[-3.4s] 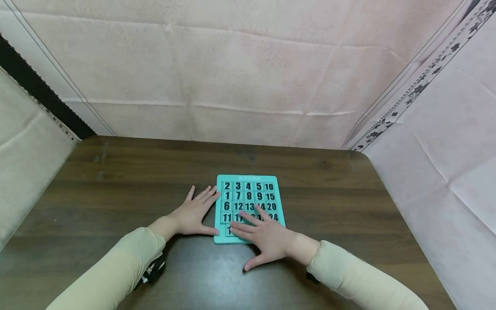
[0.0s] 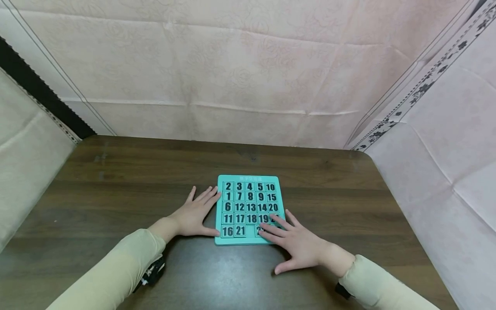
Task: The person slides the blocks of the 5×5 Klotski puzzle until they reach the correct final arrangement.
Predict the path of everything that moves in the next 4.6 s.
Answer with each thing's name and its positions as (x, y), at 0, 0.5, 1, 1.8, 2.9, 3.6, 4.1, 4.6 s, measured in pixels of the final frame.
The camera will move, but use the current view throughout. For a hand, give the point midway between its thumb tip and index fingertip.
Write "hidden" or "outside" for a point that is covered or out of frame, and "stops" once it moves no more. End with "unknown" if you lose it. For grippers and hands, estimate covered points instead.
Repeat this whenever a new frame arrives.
teal number tile 23: hidden hidden hidden (276, 231) (265, 231) stops
teal number tile 24: (274, 218) (274, 218) (274, 218) (274, 218) (274, 218) (275, 222) (275, 224) (276, 230)

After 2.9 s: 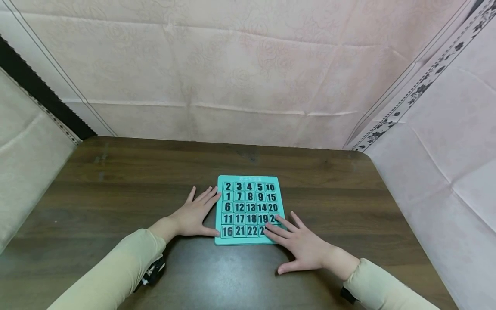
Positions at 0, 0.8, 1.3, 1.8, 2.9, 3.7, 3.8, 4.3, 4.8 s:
teal number tile 24: (274, 219) (275, 222) (275, 224) (276, 230) stops
teal number tile 20: (273, 207) (273, 207) (273, 207) (273, 207) (274, 209) (274, 219) stops

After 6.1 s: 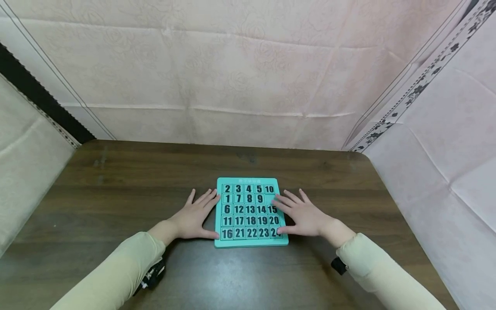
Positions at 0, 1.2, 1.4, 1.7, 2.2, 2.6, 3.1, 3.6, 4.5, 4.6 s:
teal number tile 10: (269, 189) (270, 192) (270, 193) (271, 195) (271, 197) (271, 200) (271, 200) (271, 200) hidden hidden
right hand: (272, 216) (268, 206) unknown

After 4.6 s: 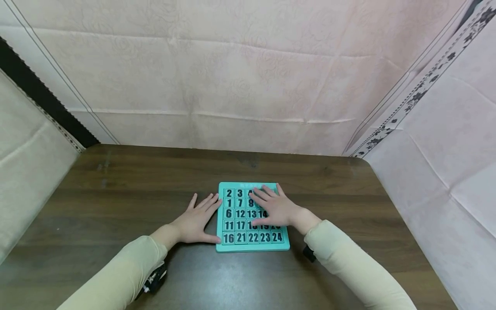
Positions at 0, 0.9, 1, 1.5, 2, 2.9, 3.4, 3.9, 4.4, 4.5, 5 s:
teal number tile 4: (251, 193) (259, 193) (261, 193) hidden hidden (261, 192) (261, 192) hidden hidden hidden hidden
teal number tile 3: (240, 193) (240, 193) (240, 193) (240, 193) hidden hidden (250, 193) hidden hidden hidden hidden

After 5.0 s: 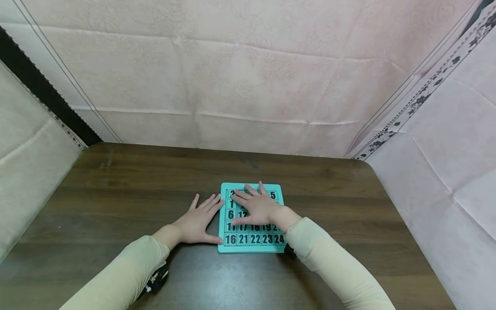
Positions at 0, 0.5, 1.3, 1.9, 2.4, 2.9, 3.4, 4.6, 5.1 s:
teal number tile 1: (232, 204) (232, 204) (232, 204) hidden hidden hidden hidden (231, 194) (231, 194)

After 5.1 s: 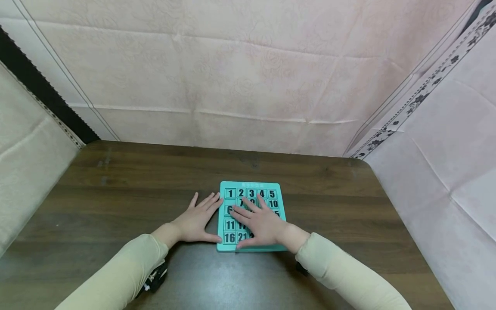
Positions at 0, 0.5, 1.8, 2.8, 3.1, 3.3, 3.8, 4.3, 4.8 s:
teal number tile 11: (230, 225) (230, 225) hidden hidden (230, 214) stops

